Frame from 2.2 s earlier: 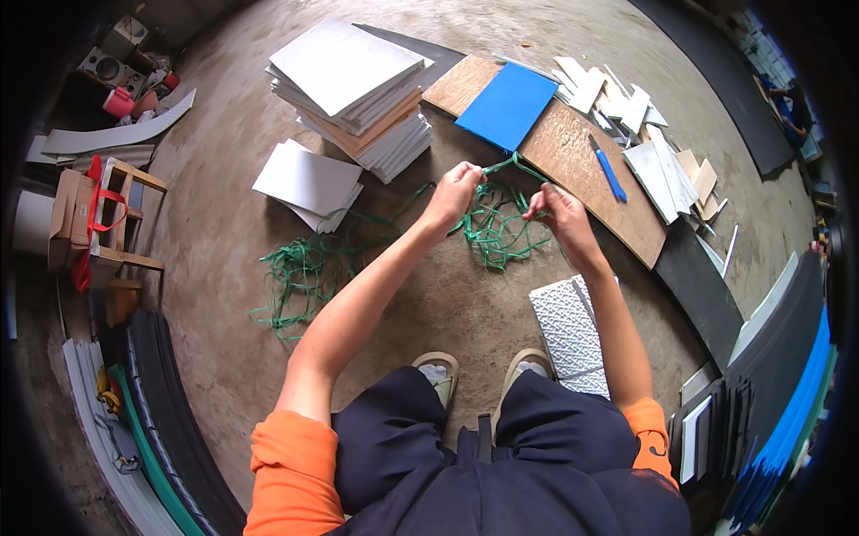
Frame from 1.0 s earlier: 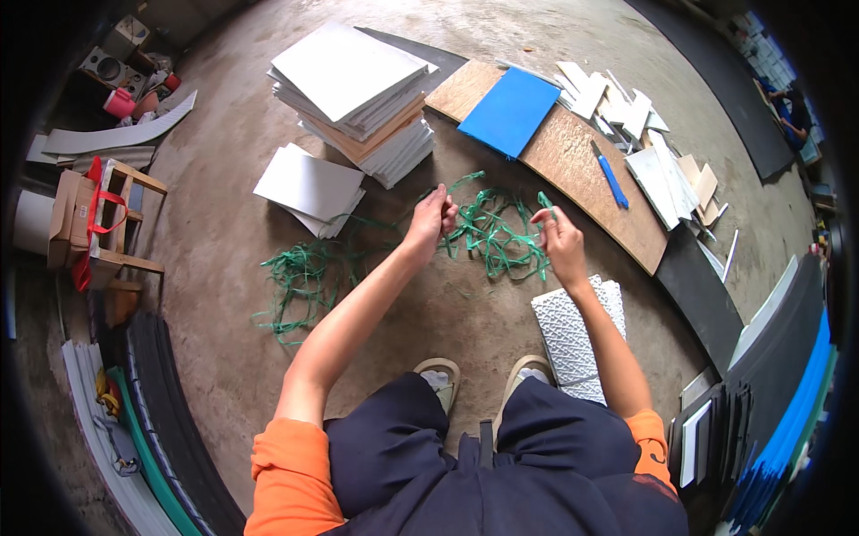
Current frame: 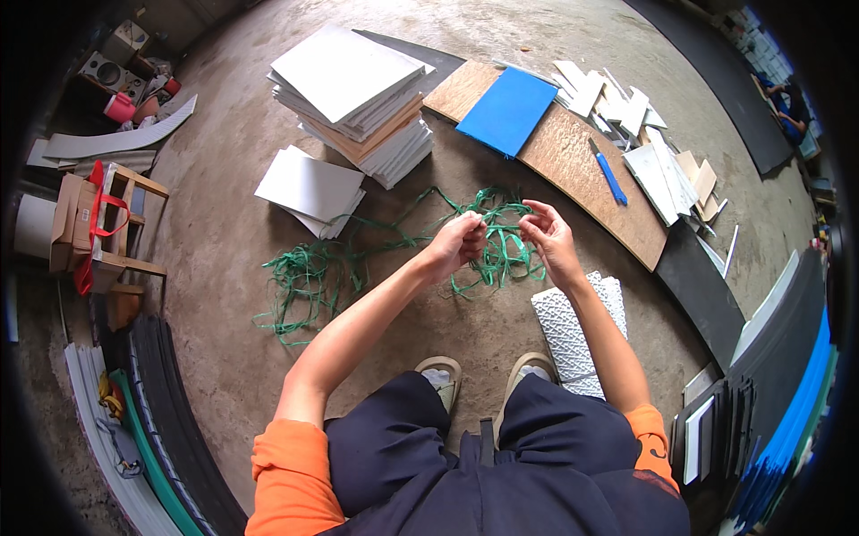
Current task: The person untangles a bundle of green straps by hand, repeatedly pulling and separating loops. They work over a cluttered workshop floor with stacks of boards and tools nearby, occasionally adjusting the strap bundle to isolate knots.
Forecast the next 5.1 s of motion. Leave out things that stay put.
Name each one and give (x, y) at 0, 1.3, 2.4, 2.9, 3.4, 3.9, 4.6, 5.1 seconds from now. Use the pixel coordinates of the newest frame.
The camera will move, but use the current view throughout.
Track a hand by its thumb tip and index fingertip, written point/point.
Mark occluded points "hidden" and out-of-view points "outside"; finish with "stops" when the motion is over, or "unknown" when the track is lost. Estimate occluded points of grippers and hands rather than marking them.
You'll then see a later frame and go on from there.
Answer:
left hand: (481, 218)/(478, 229) (473, 197)/(466, 218) (499, 228)/(486, 229) (497, 219)/(486, 223) (510, 227)/(510, 227) (513, 222)/(518, 209) (501, 207)/(496, 202) (508, 214)/(507, 213)
right hand: (522, 223)/(522, 207) (520, 221)/(517, 219) (520, 221)/(518, 215) (518, 222)/(525, 221) (540, 207)/(548, 210) (520, 222)/(523, 224) (522, 214)/(517, 196) (521, 219)/(519, 212)

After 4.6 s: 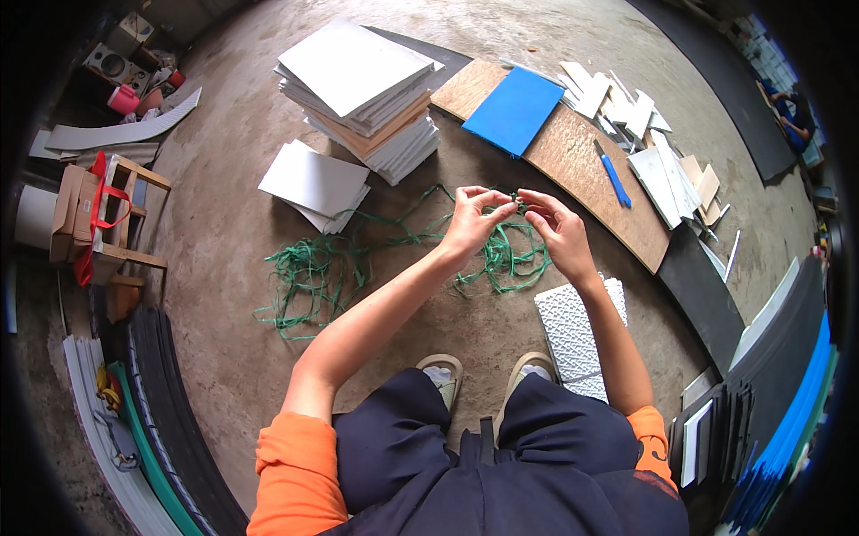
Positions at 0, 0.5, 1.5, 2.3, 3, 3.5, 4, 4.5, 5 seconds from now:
long green plastic strap: (505, 248) (503, 250) (506, 251) (512, 249) (484, 249) (487, 240) (505, 227) (487, 234) (494, 213)
left hand: (507, 206)/(503, 200) (515, 212)/(514, 211) (520, 212)/(523, 207) (520, 215)/(522, 210) (503, 189)/(479, 204) (495, 169)/(494, 170) (494, 192)/(492, 206) (494, 179)/(501, 182) (425, 167)/(429, 190)
right hand: (529, 214)/(524, 195) (528, 218)/(525, 211) (538, 210)/(531, 201) (551, 199)/(549, 200) (497, 214)/(502, 202) (498, 194)/(508, 205) (562, 177)/(547, 188) (505, 207)/(497, 207) (605, 169)/(598, 170)

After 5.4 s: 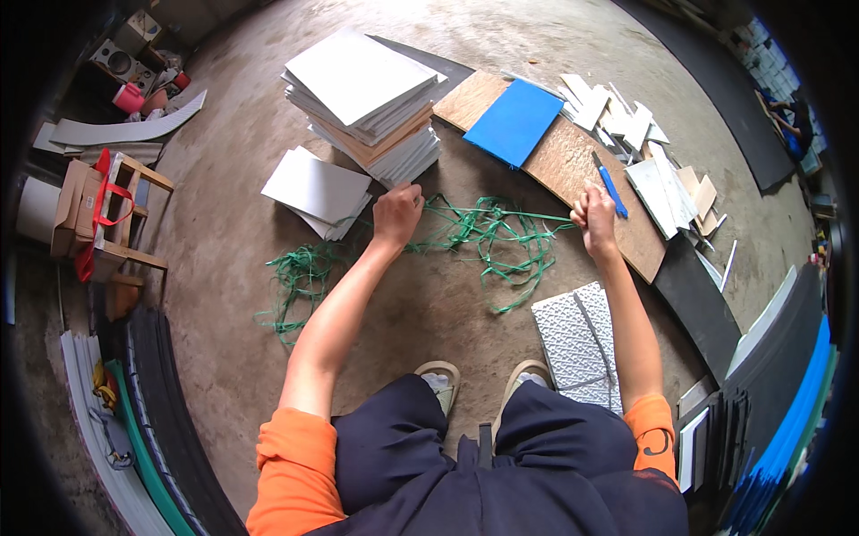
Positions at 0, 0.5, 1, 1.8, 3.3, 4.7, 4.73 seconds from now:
long green plastic strap: (497, 228) (492, 213) (486, 14) (476, 240) (488, 241) stops
tied bundle of white textured panels: (577, 344) (577, 344) (577, 344) (577, 344) (593, 345) (619, 374) (619, 374)
left hand: (419, 197)/(411, 198) (357, 200)/(341, 207) (193, 136)/(193, 137) (373, 292)/(363, 272) (526, 335)/(567, 289) (465, 278)/(455, 262) (458, 286)/(449, 268)
right hand: (587, 182)/(591, 199) (617, 190)/(619, 200) (774, 85)/(781, 113) (575, 241)/(577, 247) (595, 352)/(622, 325) (532, 286)/(539, 270) (528, 285)/(536, 270)

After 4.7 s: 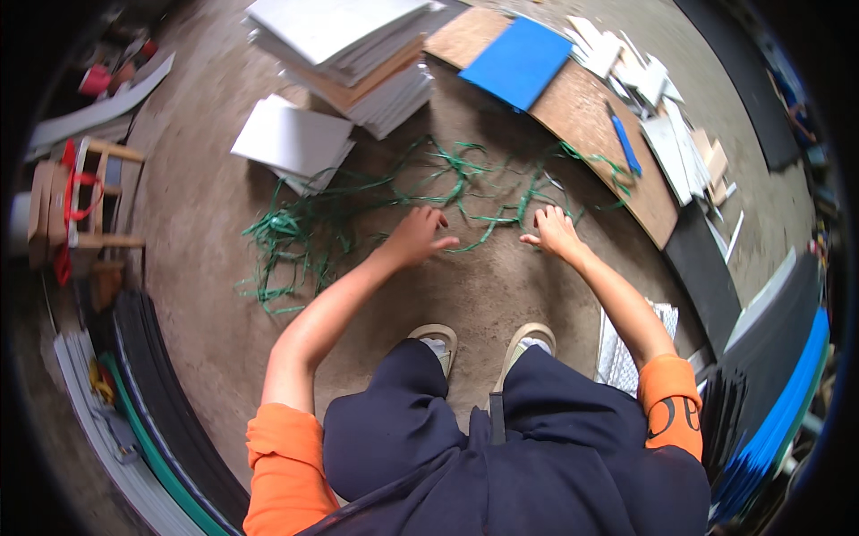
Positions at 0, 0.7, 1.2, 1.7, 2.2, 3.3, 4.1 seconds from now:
long green plastic strap: (481, 188) (470, 181) (471, 192) (475, 199) (462, 200) (490, 197) (482, 168)
left hand: (453, 243)/(442, 223) (277, 252)/(271, 256) (304, 270)/(296, 253) (440, 254)/(439, 239) (410, 216)/(405, 192) (432, 213)/(427, 196) (415, 140)/(412, 141)
right hand: (528, 240)/(536, 223) (682, 166)/(688, 173) (614, 238)/(621, 217) (508, 242)/(515, 227) (514, 227)/(510, 215) (639, 135)/(636, 136) (554, 144)/(561, 109)

